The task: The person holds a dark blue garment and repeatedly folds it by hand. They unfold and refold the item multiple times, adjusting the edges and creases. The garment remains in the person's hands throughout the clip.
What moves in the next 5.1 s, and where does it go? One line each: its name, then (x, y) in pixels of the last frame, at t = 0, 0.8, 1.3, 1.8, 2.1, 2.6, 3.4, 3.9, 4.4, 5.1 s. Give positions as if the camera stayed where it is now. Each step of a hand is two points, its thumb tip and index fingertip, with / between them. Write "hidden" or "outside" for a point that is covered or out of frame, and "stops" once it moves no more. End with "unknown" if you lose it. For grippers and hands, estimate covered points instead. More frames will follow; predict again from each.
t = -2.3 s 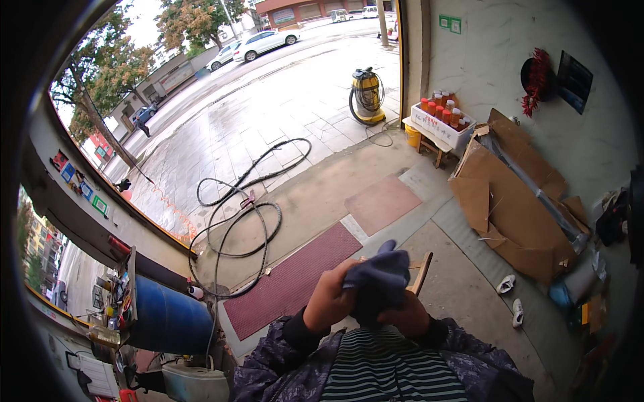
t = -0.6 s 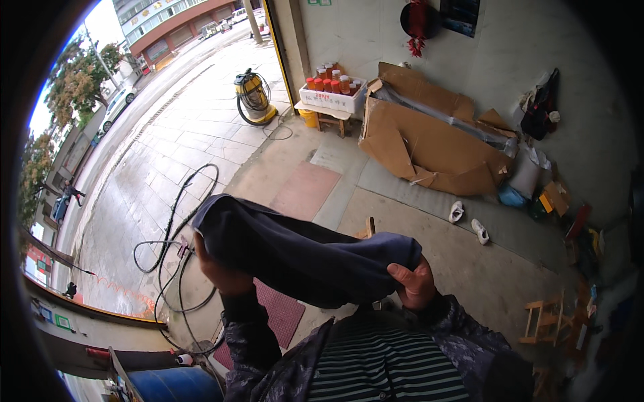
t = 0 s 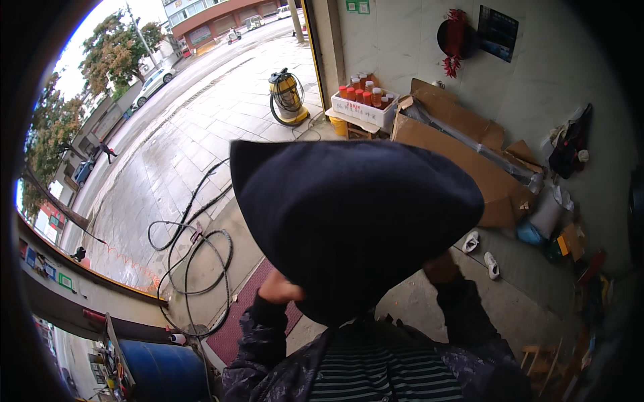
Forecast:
dark blue cloth garment: (352, 216) (350, 269) (343, 280) (336, 279) (343, 277) (355, 278) (333, 275) (363, 286) (345, 285) (374, 297)
left hand: (312, 286)/(318, 268) (304, 277)/(309, 270) (311, 268)/(314, 274) (327, 271)/(335, 266) (327, 277)/(340, 269) (350, 303)/(344, 271) (352, 284)/(346, 274) (345, 279)/(350, 273) (289, 269)/(303, 266) (363, 301)/(362, 284)
right hand: (414, 264)/(403, 241) (397, 262)/(395, 257) (374, 260)/(375, 250) (350, 310)/(341, 290) (349, 320)/(344, 286) (370, 275)/(363, 265) (359, 296)/(354, 288) (380, 281)/(370, 276) (396, 269)/(385, 269) (380, 297)/(371, 293)

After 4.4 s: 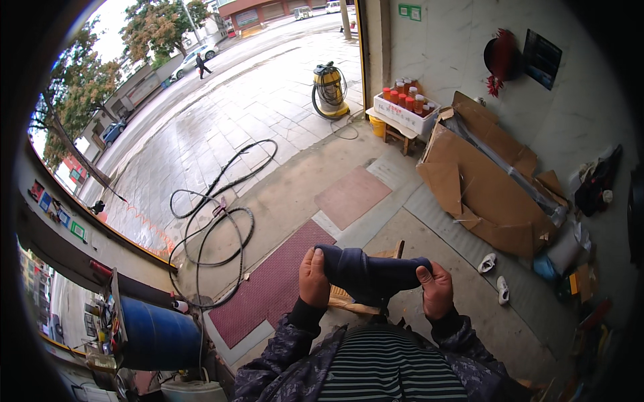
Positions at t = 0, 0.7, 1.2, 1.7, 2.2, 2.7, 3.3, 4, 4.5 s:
dark blue cloth garment: (370, 274) (395, 292) (395, 300) (387, 276) (388, 274) (385, 281) (401, 279) (437, 283) (440, 274)
left hand: (318, 250)/(332, 250) (383, 295)/(384, 279) (386, 315)/(382, 304) (330, 258)/(338, 254) (356, 259)/(358, 257) (344, 256)/(341, 260) (355, 258)/(359, 258) (411, 268)/(397, 255) (427, 280)/(424, 256)
right hand: (422, 267)/(411, 266) (402, 291)/(394, 286) (404, 302)/(397, 296) (445, 273)/(441, 267) (429, 268)/(425, 261) (432, 273)/(427, 267) (443, 275)/(439, 268) (475, 272)/(477, 273) (459, 269)/(459, 259)

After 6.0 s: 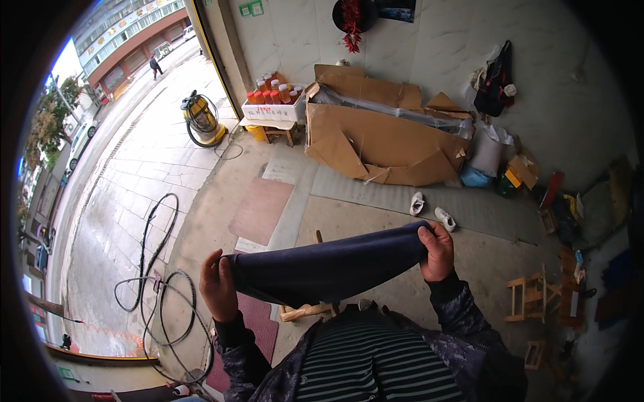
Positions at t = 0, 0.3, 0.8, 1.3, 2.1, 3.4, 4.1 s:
dark blue cloth garment: (324, 268) (333, 264) (342, 261) (347, 274) (332, 283) (312, 273) (285, 282)
left hand: (223, 260)/(218, 251) (214, 257)/(218, 252) (348, 279)/(331, 248) (346, 299)/(339, 271) (289, 293)/(293, 278) (291, 281)/(301, 258) (249, 295)/(269, 261)
right hand: (423, 227)/(419, 228) (432, 215)/(426, 214) (356, 280)/(340, 244) (347, 300)/(338, 259) (356, 256)/(350, 249) (333, 306)/(327, 285) (338, 292)/(317, 281)

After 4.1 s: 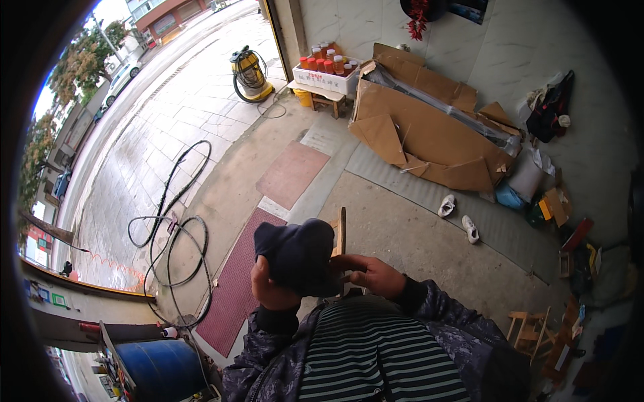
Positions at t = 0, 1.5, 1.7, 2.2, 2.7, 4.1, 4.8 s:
dark blue cloth garment: (298, 255) (315, 252) (319, 252) (345, 254) (337, 253) (323, 233) (346, 248)
left hand: (258, 261)/(287, 230) (293, 249)/(318, 231) (295, 255)/(318, 233) (353, 288)/(355, 261) (309, 262)/(317, 248) (326, 273)/(333, 250) (345, 277)/(343, 251)
right hand: (348, 278)/(331, 261) (342, 279)/(330, 264) (341, 290)/(329, 268) (363, 264)/(352, 244) (367, 253)/(360, 243) (333, 291)/(333, 256) (345, 272)/(358, 278)

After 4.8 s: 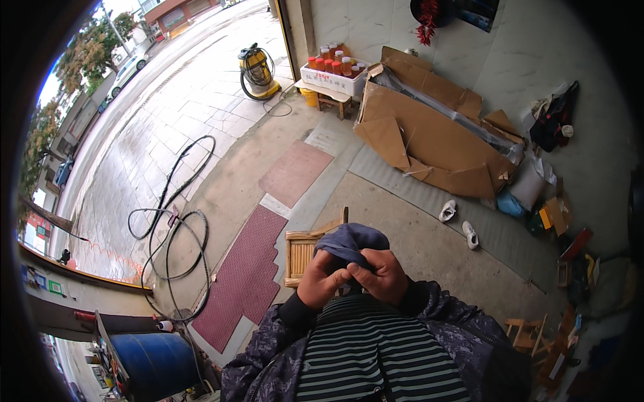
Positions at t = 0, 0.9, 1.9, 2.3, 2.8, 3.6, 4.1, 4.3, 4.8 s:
dark blue cloth garment: (351, 244) (319, 249) (339, 260) (335, 265) (317, 258) (350, 261) (342, 250) (332, 242) (324, 238)
left hand: (349, 273)/(347, 248) (344, 261)/(343, 237) (346, 260)/(352, 228) (345, 274)/(355, 242) (342, 265)/(340, 230) (335, 266)/(338, 242) (270, 242)/(285, 231) (239, 236)/(263, 221) (254, 231)/(244, 219)
right hand: (350, 267)/(362, 274) (340, 304)/(332, 280) (364, 253)/(358, 234) (377, 245)/(368, 240) (360, 260)/(345, 262) (355, 267)/(351, 240) (373, 268)/(373, 238) (403, 245)/(381, 230) (417, 231)/(401, 216)

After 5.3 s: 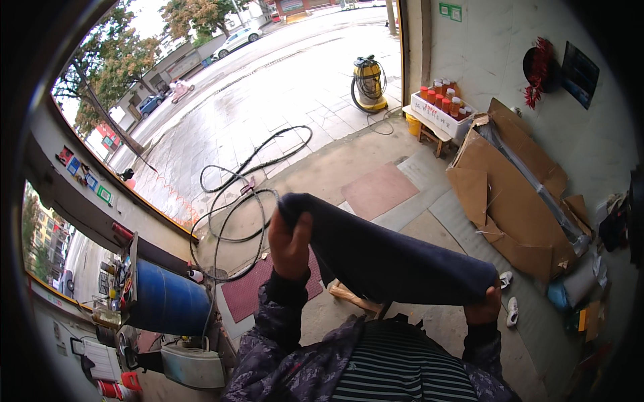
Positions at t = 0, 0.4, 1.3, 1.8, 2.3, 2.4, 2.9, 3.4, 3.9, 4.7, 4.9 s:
dark blue cloth garment: (380, 261) (396, 280) (372, 256) (359, 251) (370, 216) (380, 235) (373, 229) (376, 256) (365, 231) (390, 250) (391, 254)
left hand: (310, 221)/(305, 205) (319, 241)/(325, 243) (271, 213)/(283, 221) (260, 213)/(269, 225) (214, 245)/(227, 242) (251, 249)/(263, 251) (244, 238)/(265, 237) (274, 266)/(286, 268) (260, 242)/(257, 242) (289, 261)/(289, 261) (282, 257)/(286, 260)
right hand: (494, 289)/(485, 266) (488, 272)/(487, 261) (478, 259)/(483, 251) (463, 248)/(470, 238) (494, 167)/(491, 153) (470, 191)/(464, 179) (473, 174)/(469, 165) (459, 214)/(458, 209) (465, 175)/(464, 159) (488, 210)/(483, 206) (492, 207)/(486, 204)

